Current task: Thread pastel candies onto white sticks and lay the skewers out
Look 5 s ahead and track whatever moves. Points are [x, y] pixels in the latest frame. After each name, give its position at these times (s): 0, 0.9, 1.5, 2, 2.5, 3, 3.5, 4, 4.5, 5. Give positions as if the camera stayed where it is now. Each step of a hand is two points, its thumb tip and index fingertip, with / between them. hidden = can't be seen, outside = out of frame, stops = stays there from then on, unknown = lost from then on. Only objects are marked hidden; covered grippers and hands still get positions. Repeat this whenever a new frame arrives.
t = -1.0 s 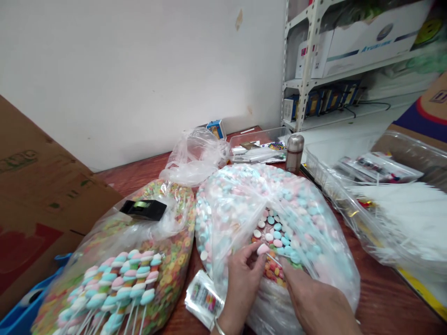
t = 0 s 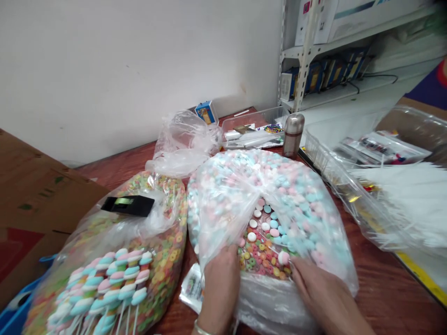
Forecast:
white skewer stick: [279, 255] [265, 269] [259, 265] [261, 264] [266, 266] [270, 262] [269, 264] [272, 264] [266, 215] [270, 220]
pink macaron marshmallow: [284, 258] [269, 272] [264, 268] [265, 265] [270, 268] [274, 264] [272, 265] [272, 265] [267, 215] [271, 222]
yellow gummy ring: hidden hidden [245, 256] [248, 257] [261, 263] [266, 261] [266, 261] [268, 262] [263, 212] [267, 218]
left hand: [235, 254]/[241, 249] [234, 260]/[238, 264] [245, 257]/[248, 252] [253, 258]/[252, 255] [251, 263]/[256, 253] [250, 266]/[257, 260] [264, 260]/[261, 259] [266, 256]/[266, 261] [250, 237]/[257, 236] [266, 229]/[271, 231]
right hand: [295, 269]/[292, 274] [283, 278]/[279, 284] [279, 273]/[277, 282] [278, 273]/[278, 283] [280, 273]/[280, 283] [284, 271]/[284, 282] [284, 273]/[281, 282] [284, 275]/[271, 275] [275, 219]/[271, 226] [274, 227]/[275, 233]

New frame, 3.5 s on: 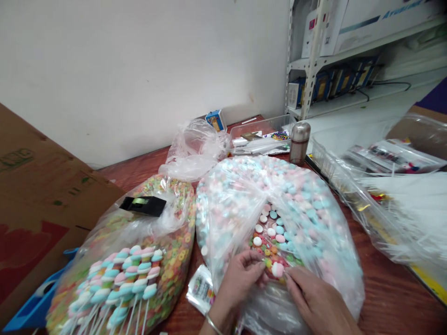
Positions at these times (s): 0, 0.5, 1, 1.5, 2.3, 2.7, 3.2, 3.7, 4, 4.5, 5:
white skewer stick: [275, 268] [277, 269] [271, 219] [275, 225] [289, 232] [283, 235] [278, 247] [278, 248] [281, 249] [283, 236] [271, 263]
pink macaron marshmallow: [277, 270] [278, 270] [273, 220] [277, 227] [292, 233] [285, 236] [287, 256] [283, 254] [284, 250] [286, 242] [276, 270]
pink macaron marshmallow: hidden hidden hidden hidden [278, 234] [268, 233] [263, 231] [269, 234] [280, 247] [279, 230] [266, 257]
yellow gummy ring: [271, 265] [273, 266] [269, 217] [273, 222] [286, 227] [279, 229] [280, 249] [277, 247] [279, 243] [282, 236] [271, 263]
left hand: [269, 263]/[266, 263] [271, 259]/[271, 265] [256, 241]/[263, 240] [272, 234]/[276, 236] [277, 236]/[280, 227] [274, 233]/[274, 231] [267, 235]/[266, 226] [268, 240]/[272, 225] [270, 250]/[281, 233] [246, 257]/[254, 260] [223, 249]/[227, 244]
right hand: [289, 278]/[286, 288] [289, 281]/[276, 280] [280, 224]/[277, 231] [280, 232]/[280, 238] [280, 242]/[282, 240] [290, 251]/[281, 248] [295, 270]/[291, 279] [291, 264]/[285, 272] [283, 255]/[278, 267] [292, 254]/[294, 268] [286, 282]/[285, 294]

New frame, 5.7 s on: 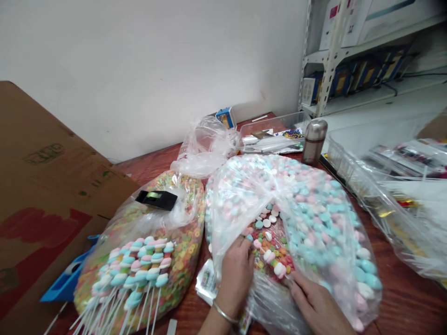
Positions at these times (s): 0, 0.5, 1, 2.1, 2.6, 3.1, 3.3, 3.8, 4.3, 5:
white skewer stick: [275, 263] [276, 265] [277, 267] [281, 262] [277, 266] [270, 255] [269, 255] [256, 245] [286, 226] [268, 223]
pink macaron marshmallow: [279, 270] [282, 272] [283, 274] [289, 272] [284, 274] [276, 265] [275, 264] [259, 252] [291, 233] [273, 231]
pink macaron marshmallow: [269, 257] [271, 258] [271, 259] [277, 256] [272, 260] [266, 251] [266, 251] [255, 242] [284, 223] [267, 221]
yellow gummy ring: [275, 263] [276, 265] [277, 267] [283, 264] [278, 268] [271, 258] [271, 257] [279, 242] [287, 228] [270, 226]
orange gummy ring: hidden [257, 245] [264, 251] [271, 249] [266, 254] [262, 244] [262, 245] [272, 230] [280, 218] [262, 216]
left hand: [251, 254]/[257, 253] [258, 248]/[256, 249] [265, 256]/[261, 251] [247, 248]/[252, 242] [261, 250]/[260, 251] [261, 242]/[265, 242] [259, 239]/[269, 243] [253, 235]/[262, 236] [261, 227]/[269, 216] [271, 231]/[272, 224]
right hand: [289, 283]/[284, 288] [291, 284]/[290, 297] [292, 287]/[290, 300] [296, 284]/[294, 297] [293, 287]/[288, 293] [288, 280]/[279, 281] [285, 276]/[280, 286] [262, 254]/[257, 266] [294, 242]/[289, 245] [276, 238]/[275, 234]

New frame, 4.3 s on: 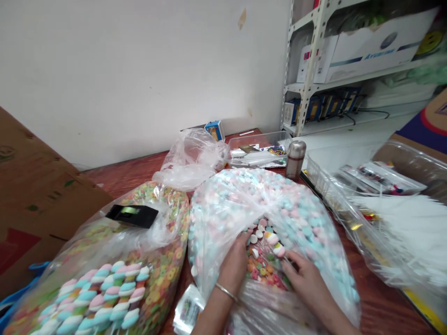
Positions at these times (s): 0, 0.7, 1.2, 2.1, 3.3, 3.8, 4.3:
white skewer stick: [274, 242] [257, 240] [268, 232] [268, 261] [257, 267] [191, 293] outside
pink macaron marshmallow: [279, 249] [262, 249] [271, 242] [279, 277] [265, 282] hidden hidden
pink macaron marshmallow: [272, 239] [256, 238] [266, 228] [268, 262] [256, 267] hidden hidden
blue macaron marshmallow: hidden hidden [263, 250] [254, 244] [249, 250] hidden hidden
yellow gummy ring: [275, 245] [259, 243] [269, 236] [273, 269] [260, 274] hidden hidden
orange gummy ring: [268, 234] [251, 233] [264, 222] [262, 255] [252, 259] hidden hidden
left hand: [249, 244]/[258, 232] [260, 249]/[260, 241] [269, 258]/[264, 243] [257, 250]/[255, 239] [249, 238]/[257, 245] [221, 270]/[240, 261] [111, 294]/[121, 276]
right hand: [282, 259]/[277, 263] [265, 257]/[264, 252] [268, 252]/[266, 248] [286, 289]/[285, 302] [273, 299]/[262, 283] unknown

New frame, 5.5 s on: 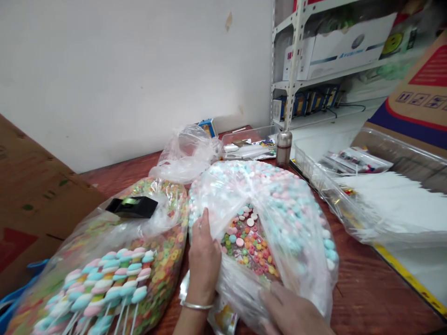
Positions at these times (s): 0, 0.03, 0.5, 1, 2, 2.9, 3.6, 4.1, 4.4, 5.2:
clear plastic bag of pastel marshmallows: [262, 238] [262, 238] [264, 238] [262, 234] [260, 229] stops
handful of colourful gummy rings: hidden hidden hidden hidden [229, 243] [232, 261] [232, 264] [228, 261] [227, 261] [234, 263]
left hand: [211, 239]/[208, 210] [208, 238]/[205, 209] [205, 246]/[208, 219] [238, 254]/[246, 257] [240, 238]/[238, 234] [231, 244]/[232, 244] [230, 246]/[233, 246] [224, 248]/[225, 247] [224, 248]/[224, 249] [232, 247]/[233, 246]
right hand: [272, 313]/[259, 295] [272, 313]/[259, 295] [278, 295]/[277, 283] [257, 234]/[253, 237] [256, 247]/[258, 251] [258, 254]/[259, 261] [251, 245]/[248, 250] [249, 249]/[245, 251] [251, 260]/[247, 264] [254, 242]/[252, 245]

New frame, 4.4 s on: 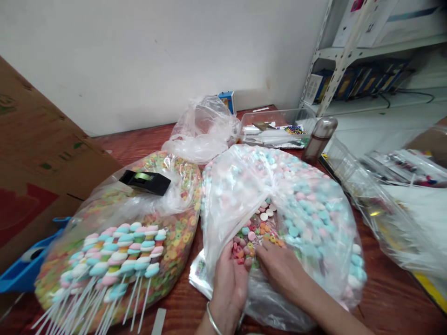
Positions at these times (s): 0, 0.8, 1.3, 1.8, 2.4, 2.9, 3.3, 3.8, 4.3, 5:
handful of colourful gummy rings: [241, 254] [248, 257] [248, 258] [253, 258] [249, 257] [245, 258] [248, 255] [244, 257] [245, 258] [261, 273]
left hand: [238, 239]/[238, 241] [246, 240]/[248, 239] [246, 240]/[249, 237] [251, 240]/[253, 234] [247, 239]/[251, 236] [243, 239]/[244, 245] [247, 240]/[250, 236] [242, 241]/[241, 239] [246, 241]/[247, 238] [260, 251]/[261, 254]
right hand: [265, 255]/[259, 258] [269, 237]/[266, 240] [272, 230]/[272, 234] [266, 233]/[266, 240] [266, 227]/[261, 229] [273, 229]/[269, 230] [266, 239]/[263, 242] [262, 227]/[259, 229] [266, 235]/[263, 238] [298, 265]/[299, 274]

